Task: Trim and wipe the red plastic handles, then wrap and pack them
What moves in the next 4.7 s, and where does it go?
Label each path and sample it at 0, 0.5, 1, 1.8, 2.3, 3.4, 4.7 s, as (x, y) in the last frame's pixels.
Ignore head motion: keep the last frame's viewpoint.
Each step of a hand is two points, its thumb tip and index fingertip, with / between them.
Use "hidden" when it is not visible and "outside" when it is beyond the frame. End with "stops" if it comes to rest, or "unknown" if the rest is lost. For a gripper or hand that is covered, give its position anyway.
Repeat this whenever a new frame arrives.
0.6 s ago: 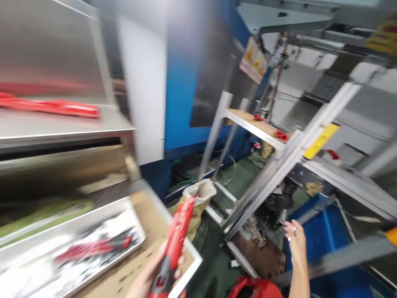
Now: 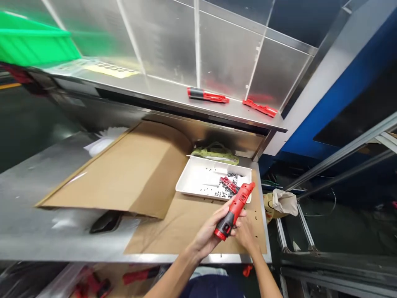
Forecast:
red plastic handle with black grip: (234, 211) (233, 216) (225, 219) (212, 229) (216, 231) (207, 225) (204, 223)
left hand: (232, 207)/(237, 198) (230, 209)/(237, 203) (212, 192)/(224, 185) (228, 198)/(235, 218) (233, 199)/(240, 219) (223, 192)/(236, 208) (218, 200)/(225, 216)

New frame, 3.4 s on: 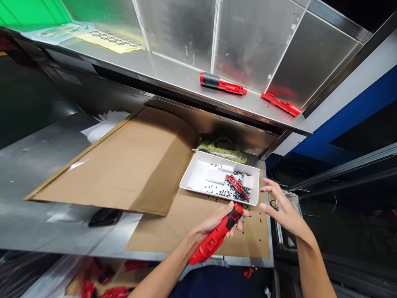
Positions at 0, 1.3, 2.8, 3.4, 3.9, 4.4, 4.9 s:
red plastic handle with black grip: (217, 235) (215, 236) (220, 240) (225, 243) (226, 247) (224, 245) (211, 221)
left hand: (236, 199)/(247, 217) (233, 213)/(238, 227) (236, 207)/(254, 222) (245, 216)/(244, 237) (249, 220)/(245, 238) (241, 211)/(257, 232) (220, 203)/(222, 197)
right hand: (260, 203)/(259, 194) (239, 227)/(235, 228) (263, 216)/(260, 226) (245, 232)/(245, 239) (247, 234)/(248, 239) (280, 229)/(278, 236) (265, 208)/(263, 207)

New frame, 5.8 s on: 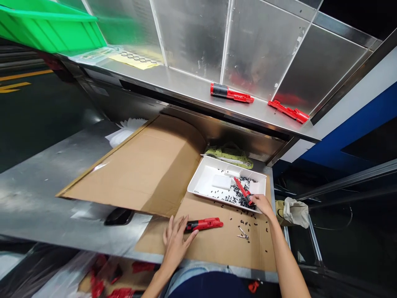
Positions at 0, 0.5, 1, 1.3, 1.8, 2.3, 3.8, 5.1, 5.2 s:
red plastic handle with black grip: (244, 191) (244, 197) (233, 221) (233, 219) (236, 220) (240, 220) (243, 224) stops
left hand: (193, 229)/(189, 216) (216, 212)/(210, 194) (225, 221)/(230, 215) (226, 219)/(232, 212) (229, 221)/(234, 214) (233, 221)/(239, 214) (210, 207)/(233, 209) (221, 203)/(232, 202) (239, 222)/(236, 208)
right hand: (248, 197)/(250, 199) (258, 207)/(246, 214) (265, 205)/(255, 213) (256, 222)/(256, 220) (255, 223)/(251, 223) (258, 221)/(256, 225) (264, 224)/(261, 223) (261, 222)/(258, 221) (261, 222)/(259, 223)

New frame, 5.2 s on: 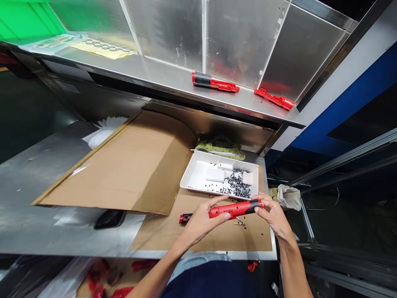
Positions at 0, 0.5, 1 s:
left hand: (230, 209)/(228, 197) (231, 213)/(233, 203) (216, 213)/(224, 205)
right hand: (253, 207)/(251, 209) (255, 206)/(255, 205) (285, 204)/(280, 217)

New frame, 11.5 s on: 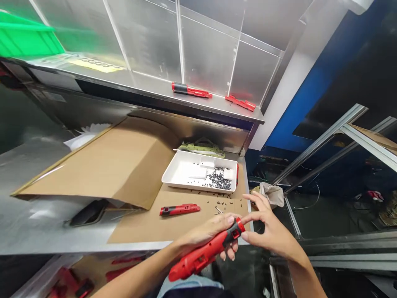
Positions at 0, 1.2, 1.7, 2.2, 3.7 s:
red plastic handle with black grip: (207, 251) (200, 215) (198, 215) (189, 208) (198, 216)
left hand: (237, 217)/(246, 223) (212, 183)/(217, 199) (212, 181)/(217, 195) (200, 175)/(215, 188) (215, 183)/(216, 200)
right hand: (241, 235)/(239, 228) (215, 198)/(214, 197) (216, 192)/(215, 194) (224, 175)/(223, 179) (218, 197)/(216, 198)

